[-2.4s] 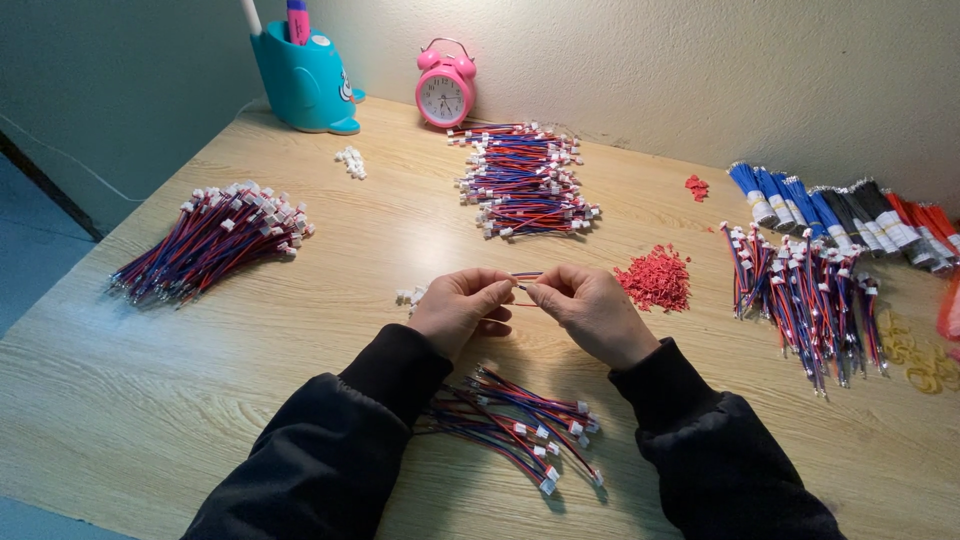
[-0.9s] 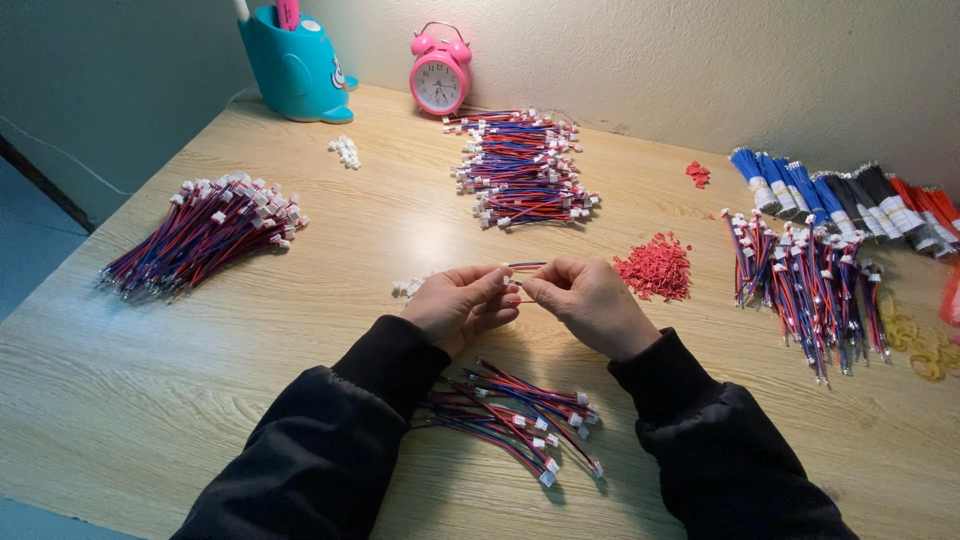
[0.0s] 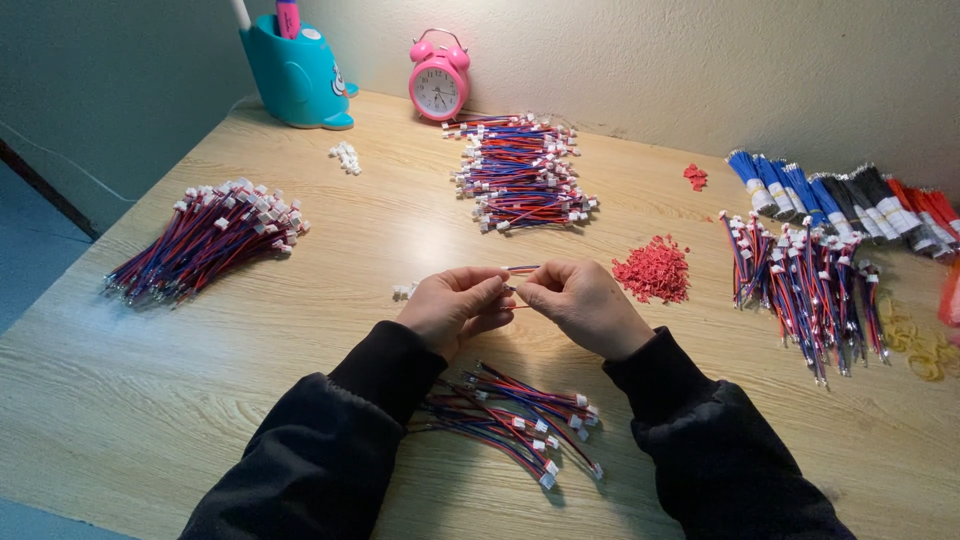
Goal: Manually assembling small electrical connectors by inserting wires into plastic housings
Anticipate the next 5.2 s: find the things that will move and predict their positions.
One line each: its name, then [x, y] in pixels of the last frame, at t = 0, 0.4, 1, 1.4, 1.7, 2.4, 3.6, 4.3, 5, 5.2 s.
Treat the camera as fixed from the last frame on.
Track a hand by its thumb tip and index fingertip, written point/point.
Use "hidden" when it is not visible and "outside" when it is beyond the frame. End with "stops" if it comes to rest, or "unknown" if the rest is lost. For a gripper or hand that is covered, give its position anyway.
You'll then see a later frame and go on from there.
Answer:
red, blue and black wire harness: [522, 300] [448, 296] [436, 274] stops
small white connector housing: [506, 287] [429, 282] [419, 259] stops
left hand: [503, 281]/[507, 276] [423, 277]/[431, 272] [413, 252]/[419, 250] stops
right hand: [526, 294]/[527, 293] [447, 286]/[452, 287] [438, 264]/[440, 267] [440, 256]/[441, 258] [431, 259]/[432, 261] stops

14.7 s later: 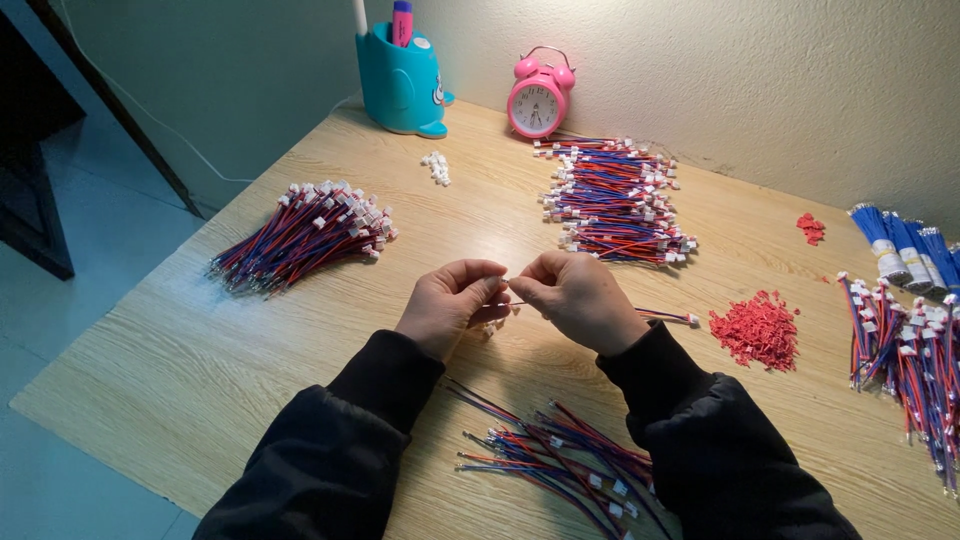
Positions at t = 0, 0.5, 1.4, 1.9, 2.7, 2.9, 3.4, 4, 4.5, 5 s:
red, blue and black wire harness: [516, 300] [516, 299] [519, 305] [518, 305] [508, 285] [508, 280] [537, 278] [535, 276] stops
right hand: [519, 285]/[523, 288] [518, 285]/[521, 288] [521, 290]/[526, 293] [517, 290]/[524, 295] [508, 295]/[508, 286] stops

